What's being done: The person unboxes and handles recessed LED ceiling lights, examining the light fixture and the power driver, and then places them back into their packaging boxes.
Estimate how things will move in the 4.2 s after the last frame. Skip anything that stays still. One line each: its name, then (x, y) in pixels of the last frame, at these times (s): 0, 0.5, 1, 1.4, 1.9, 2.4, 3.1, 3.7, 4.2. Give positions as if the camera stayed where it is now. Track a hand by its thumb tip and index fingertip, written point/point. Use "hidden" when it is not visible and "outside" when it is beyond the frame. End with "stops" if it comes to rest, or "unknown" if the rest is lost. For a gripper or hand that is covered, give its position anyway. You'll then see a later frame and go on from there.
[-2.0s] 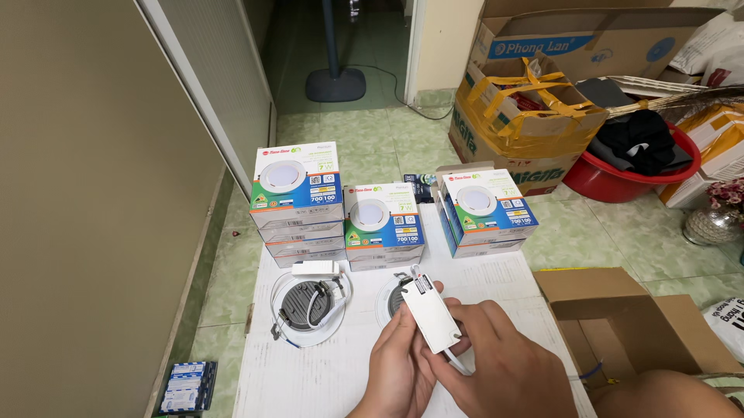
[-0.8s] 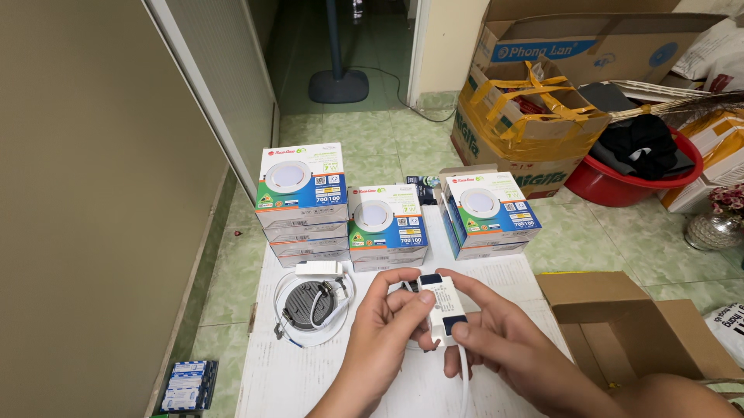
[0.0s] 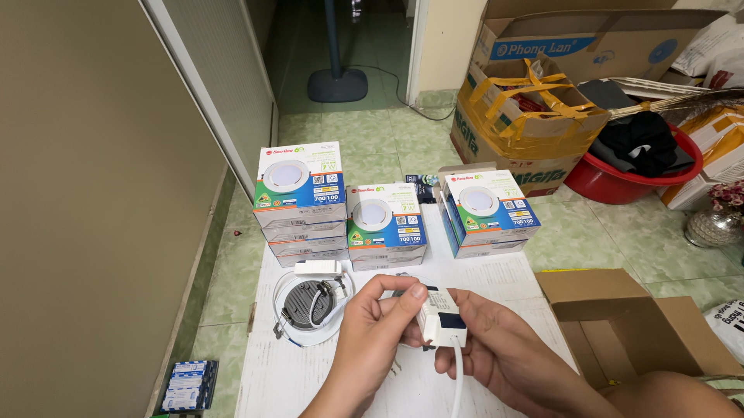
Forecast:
round recessed LED downlight: (407, 293) (407, 293) (407, 293) (407, 293) (407, 293) (417, 308) (413, 302) stops
white LED power driver: (441, 317) (426, 305) (413, 311) (411, 319) (463, 288) (494, 306) (423, 339) (396, 342) (438, 366)
left hand: (420, 289)/(423, 291) (427, 315)/(423, 296) (389, 326)/(411, 302) (387, 336)/(402, 313) (391, 292)/(398, 282) (434, 363)/(412, 271) (449, 343)/(414, 300) (394, 334)/(382, 316) (390, 309)/(391, 285)
right hand: (462, 305)/(426, 306) (439, 312)/(438, 293) (415, 325)/(418, 304) (411, 336)/(419, 313) (475, 277)/(459, 265) (470, 302)/(460, 300) (444, 308)/(406, 299) (403, 366)/(398, 332) (448, 386)/(447, 369)

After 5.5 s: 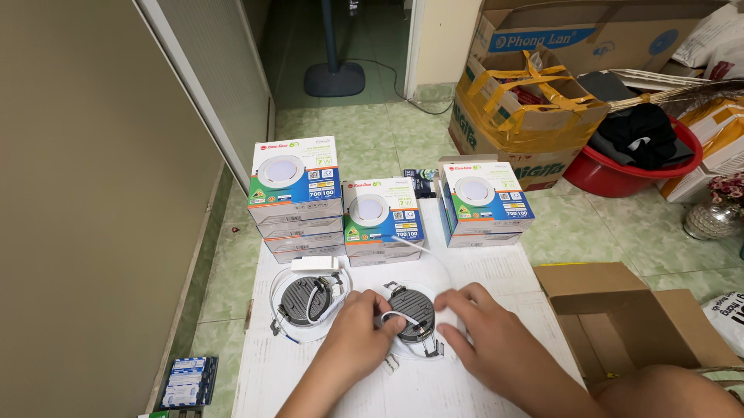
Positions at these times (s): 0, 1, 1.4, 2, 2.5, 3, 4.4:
round recessed LED downlight: (410, 315) (408, 313) (414, 307) (426, 313) (432, 312) (444, 308) (406, 373)
white LED power driver: hidden (449, 304) (462, 308) (477, 306) (492, 305) (502, 298) (458, 340)
left hand: (400, 319)/(388, 316) (421, 331)/(388, 285) (426, 330)/(405, 264) (426, 343)/(423, 268) (433, 331)/(415, 258) (435, 357)/(440, 296) (370, 337)/(388, 301)
right hand: (443, 330)/(436, 313) (443, 314)/(430, 289) (452, 291)/(445, 259) (459, 295)/(446, 260) (459, 294)/(457, 266) (470, 285)/(495, 229) (422, 358)/(414, 291)

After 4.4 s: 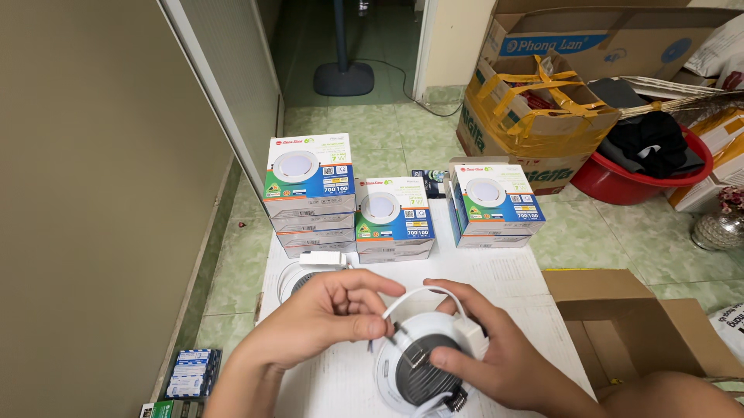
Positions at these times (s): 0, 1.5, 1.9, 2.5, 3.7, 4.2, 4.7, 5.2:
round recessed LED downlight: (425, 363) (419, 352) (440, 318) (440, 308) (451, 300) (455, 298) (439, 300) (457, 279)
white LED power driver: (471, 337) (467, 328) (494, 306) (495, 303) (499, 306) (505, 302) (483, 319) (502, 300)
left hand: (385, 330)/(402, 295) (411, 315)/(416, 316) (396, 318)/(396, 310) (396, 312)/(387, 316) (430, 297)/(413, 304) (430, 297)/(428, 281) (409, 291)/(412, 283) (411, 287)/(405, 267)
right hand: (434, 353)/(427, 287) (428, 341)/(430, 294) (458, 303)/(470, 255) (460, 296)/(463, 266) (488, 290)/(488, 263) (490, 286)/(481, 252) (472, 298)/(462, 257) (489, 273)/(484, 241)

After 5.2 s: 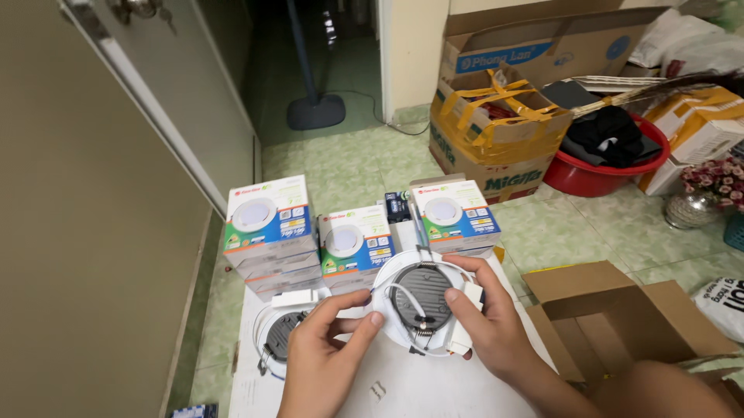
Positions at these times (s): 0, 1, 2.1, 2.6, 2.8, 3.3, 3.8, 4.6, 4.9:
round recessed LED downlight: (421, 302) (445, 274) (568, 213) (559, 215) (527, 215) (442, 263) (447, 277) (419, 298) (416, 299)
white LED power driver: (466, 317) (484, 298) (599, 243) (595, 250) (564, 253) (480, 291) (491, 299) (474, 309) (469, 314)
white and blue LED light box: (453, 215) (453, 215) (449, 213) (451, 215) (443, 291) (437, 349) (425, 339) (409, 347) (411, 346)
left hand: (377, 317)/(371, 297) (409, 298)/(411, 273) (461, 207)/(399, 211) (435, 195)/(393, 180) (421, 277)/(418, 239) (400, 353)/(414, 317) (399, 346)/(381, 311) (359, 322)/(351, 312) (359, 320)/(365, 313)
right hand: (450, 292)/(443, 261) (467, 283)/(477, 246) (601, 219)/(614, 194) (602, 224)/(601, 197) (569, 224)/(560, 196) (480, 266)/(484, 228) (482, 300)/(496, 249) (453, 323)/(458, 280) (446, 324)/(452, 280)

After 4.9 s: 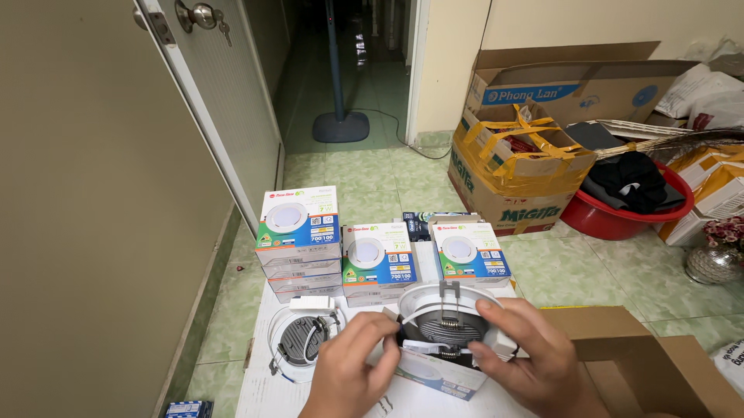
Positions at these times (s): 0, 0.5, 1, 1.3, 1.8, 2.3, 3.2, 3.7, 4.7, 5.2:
round recessed LED downlight: (448, 322) (438, 327) (440, 332) (438, 332) (433, 330) (429, 330) (438, 333) (434, 319) (437, 313) (441, 315)
white LED power driver: (500, 343) (489, 351) (488, 358) (488, 354) (480, 350) hidden hidden hidden (484, 321) (488, 322)
white and blue LED light box: (439, 368) (435, 368) (436, 371) (436, 371) (433, 367) (432, 364) (435, 360) (428, 356) (429, 345) (432, 355)
left hand: (389, 335)/(396, 329) (400, 339)/(402, 331) (405, 346)/(404, 337) (403, 349)/(403, 340) (400, 350)/(402, 344) (405, 355)/(401, 349) (416, 366)/(403, 354) (409, 344)/(397, 332) (463, 380)/(463, 348) (400, 333)/(393, 315)
right hand: (475, 350)/(485, 307) (460, 361)/(468, 324) (456, 377)/(462, 330) (462, 378)/(468, 331) (463, 368)/(459, 326) (466, 356)/(454, 323) (468, 361)/(464, 328) (467, 345)/(464, 305) (467, 338)/(470, 298) (472, 341)/(481, 300)

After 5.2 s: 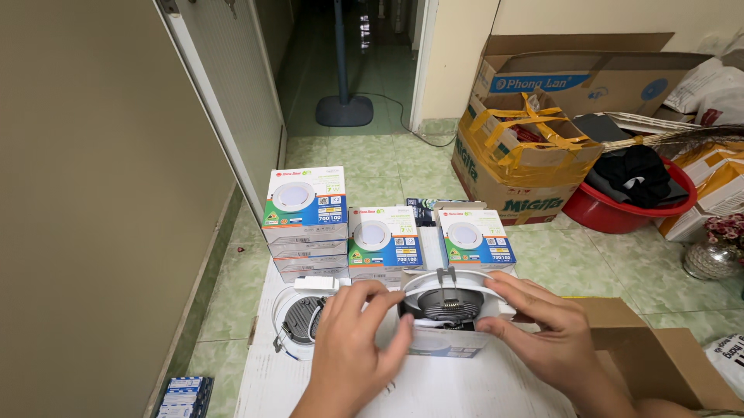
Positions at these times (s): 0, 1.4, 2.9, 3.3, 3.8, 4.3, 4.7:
round recessed LED downlight: (449, 300) (443, 320) (446, 319) hidden hidden hidden hidden
small white wire connector: hidden hidden (411, 389) (431, 319) (441, 309) stops
left hand: (408, 316)/(401, 298) (426, 337)/(415, 305) (411, 406)/(414, 391) (430, 333)/(429, 305) (441, 330)/(430, 294) (436, 324)/(434, 293) (439, 327)/(436, 300)
right hand: (478, 327)/(488, 286) (477, 341)/(477, 311) (536, 309)/(530, 292) (448, 346)/(444, 301) (455, 326)/(453, 296) (451, 323)/(444, 288) (451, 323)/(449, 302)

